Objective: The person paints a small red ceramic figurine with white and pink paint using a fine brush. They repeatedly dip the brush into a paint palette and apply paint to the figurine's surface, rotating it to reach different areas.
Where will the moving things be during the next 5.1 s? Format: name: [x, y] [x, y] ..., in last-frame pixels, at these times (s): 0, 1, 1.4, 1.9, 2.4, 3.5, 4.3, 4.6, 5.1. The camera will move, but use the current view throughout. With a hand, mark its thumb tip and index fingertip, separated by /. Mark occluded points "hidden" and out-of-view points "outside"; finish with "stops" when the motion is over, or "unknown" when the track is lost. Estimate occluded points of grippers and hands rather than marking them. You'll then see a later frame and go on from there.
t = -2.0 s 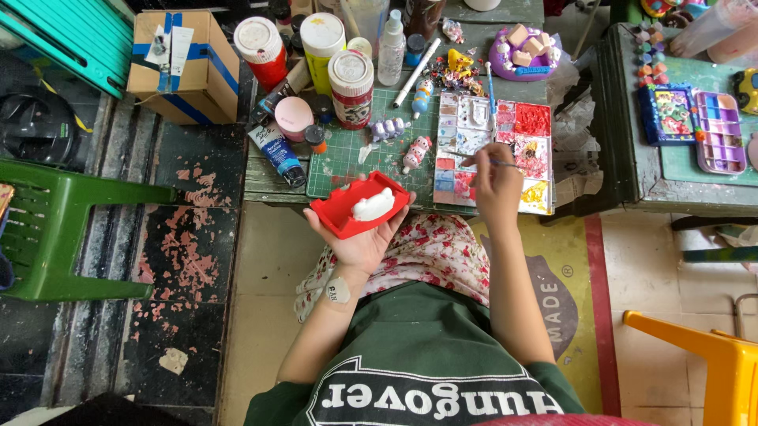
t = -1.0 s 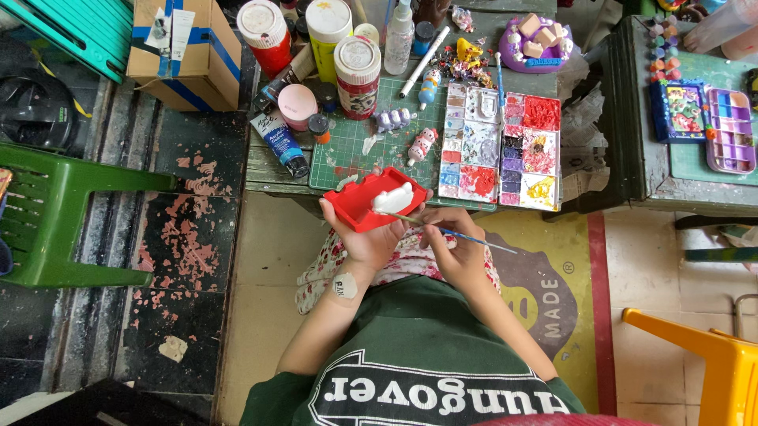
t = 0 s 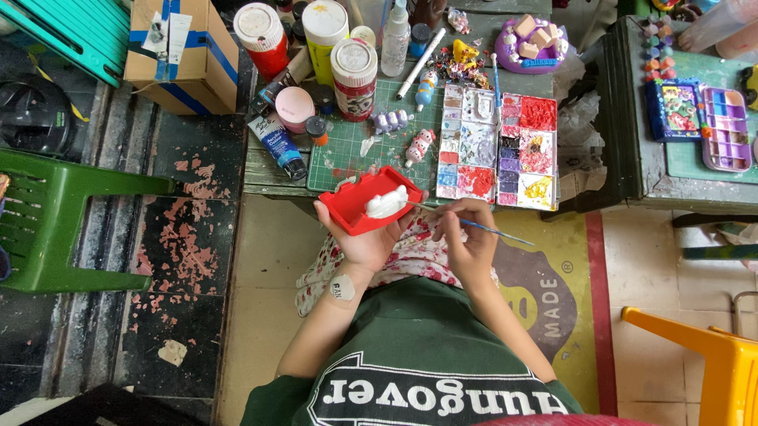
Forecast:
fine blue-handled paintbrush: [467, 222] [444, 246] [442, 242] [446, 240] [449, 255] [458, 239] [459, 239] [444, 244] [459, 236]
right hand: [446, 214]/[451, 209] [424, 236]/[427, 229] [422, 236]/[426, 228] [426, 233]/[429, 225] [425, 234]/[428, 232] [441, 225]/[446, 220] [438, 226]/[443, 221] [425, 234]/[429, 229] [439, 222]/[444, 216]

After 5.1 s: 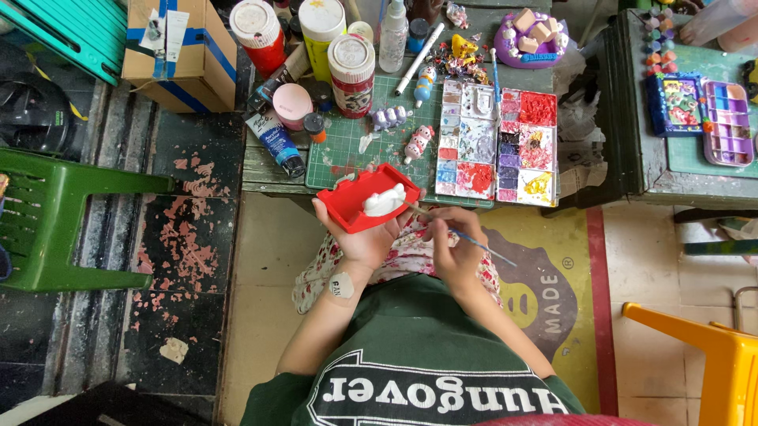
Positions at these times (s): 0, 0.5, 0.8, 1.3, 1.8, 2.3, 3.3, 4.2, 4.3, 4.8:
fine blue-handled paintbrush: [458, 233] [466, 229] [469, 223] [460, 237] [471, 228] [452, 239] [440, 256] [432, 262] stops
left hand: [310, 201]/[370, 168] [308, 201]/[376, 166] [305, 203]/[367, 163] [302, 205]/[345, 161] [299, 206]/[350, 156] [299, 207]/[346, 160] stops
right hand: [438, 219]/[443, 213] [448, 216]/[450, 212] [453, 211]/[456, 207] [436, 226]/[439, 222] [456, 216]/[457, 212] [430, 229]/[433, 224] [426, 243]/[433, 239] [413, 252]/[421, 245] stops

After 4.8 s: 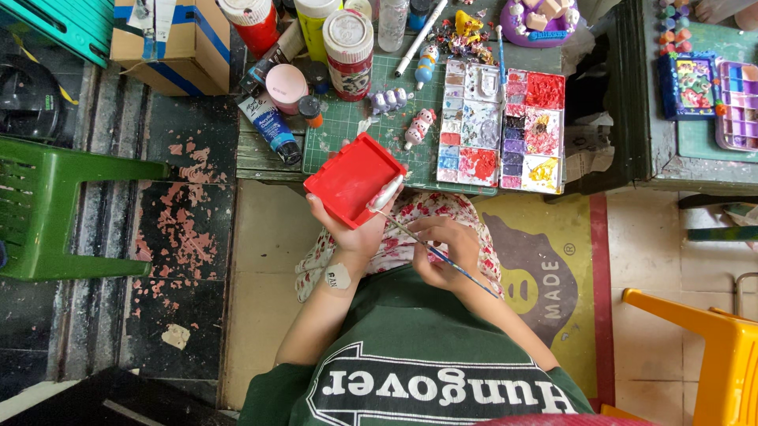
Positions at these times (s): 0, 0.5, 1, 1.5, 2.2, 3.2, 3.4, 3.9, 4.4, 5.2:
red ceramic figurine with white figure: [355, 181] [360, 183] [349, 184] [354, 192] [356, 187] [378, 189] [381, 194] stops
fine blue-handled paintbrush: [435, 251] [442, 236] [520, 166] [499, 129] [493, 129] [491, 216] [474, 227] [470, 227] stops
left hand: [302, 196]/[340, 149] [298, 188]/[360, 147] [279, 188]/[353, 145] [280, 196]/[342, 158] [293, 193]/[342, 153] [317, 194]/[382, 164] [322, 201]/[382, 165] [326, 205]/[383, 166] [320, 205]/[379, 167] [323, 208]/[376, 165]
right hand: [417, 240]/[427, 232] [422, 227]/[429, 221] [506, 153]/[508, 156] [477, 115]/[482, 121] [467, 121]/[473, 120] [464, 203]/[466, 203] [447, 216]/[455, 208] [440, 216]/[449, 212] stops

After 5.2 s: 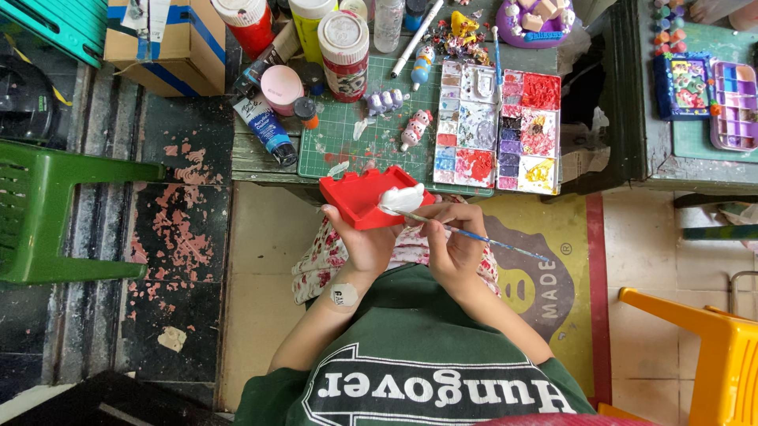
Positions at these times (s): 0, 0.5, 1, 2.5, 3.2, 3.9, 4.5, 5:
red ceramic figurine with white figure: [375, 198] [371, 197] [369, 197] [371, 198] [368, 198] [367, 198] [366, 199] [349, 190]
fine blue-handled paintbrush: [465, 233] [478, 230] [485, 230] [466, 237] [477, 231] [480, 237] [474, 242] [513, 126]
left hand: [320, 209]/[373, 166] [311, 206]/[368, 164] [306, 208]/[350, 167] [309, 207]/[352, 167] [301, 207]/[348, 164] [303, 205]/[345, 166] [302, 208]/[344, 167] [285, 200]/[338, 153]
right hand: [432, 219]/[443, 215] [448, 216]/[457, 213] [452, 213]/[465, 207] [428, 224]/[439, 217] [451, 214]/[462, 208] [453, 217]/[465, 212] [441, 222]/[450, 217] [484, 114]/[493, 116]

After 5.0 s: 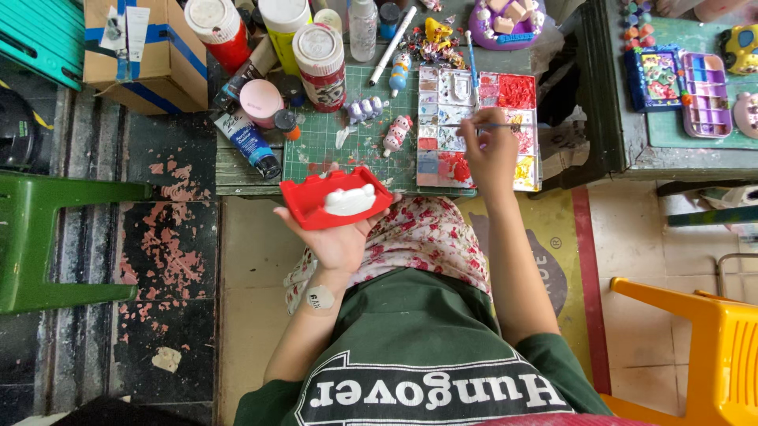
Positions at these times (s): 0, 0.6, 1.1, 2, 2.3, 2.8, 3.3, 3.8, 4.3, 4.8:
red ceramic figurine with white figure: [336, 198] [336, 200] [359, 203] stops
fine blue-handled paintbrush: [494, 125] [475, 120] [475, 186] [463, 242] [450, 249] [454, 246] [469, 238] [456, 251] [451, 253] [447, 246]
left hand: [272, 212]/[324, 162] [272, 209]/[346, 171] [301, 193]/[366, 178] [293, 209]/[348, 173] [293, 209]/[351, 173] [292, 209]/[352, 172] [290, 210]/[341, 169] stops
right hand: [465, 116]/[474, 117] [439, 119]/[451, 119] [446, 186]/[448, 186] [417, 226]/[431, 219] [401, 232]/[413, 227] [410, 229]/[419, 225] [424, 216]/[437, 211] [412, 230]/[421, 225] [405, 234]/[418, 228] [398, 231]/[407, 223]

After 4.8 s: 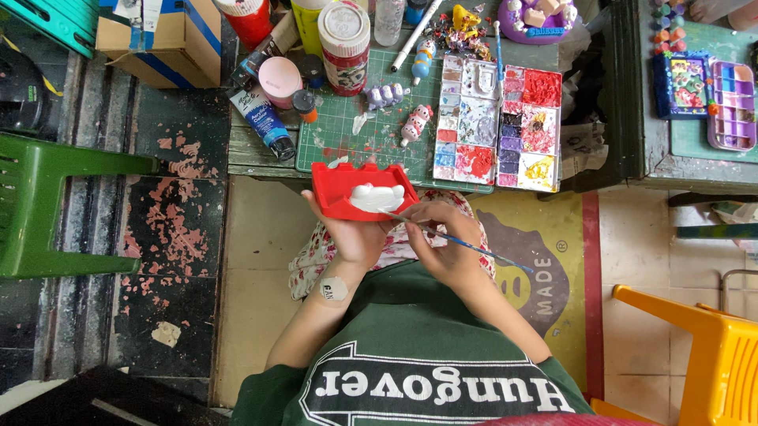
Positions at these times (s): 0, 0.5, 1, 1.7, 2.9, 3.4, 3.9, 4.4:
fine blue-handled paintbrush: [457, 241] [464, 241] [476, 239] [467, 240] [459, 240] [470, 236] [462, 240] [470, 235]
right hand: [408, 223]/[419, 216] [417, 220]/[427, 212] [430, 215]/[444, 208] [419, 219]/[430, 212] [411, 220]/[424, 207] [425, 216]/[440, 204] [413, 221]/[428, 210] [425, 215]/[441, 205]

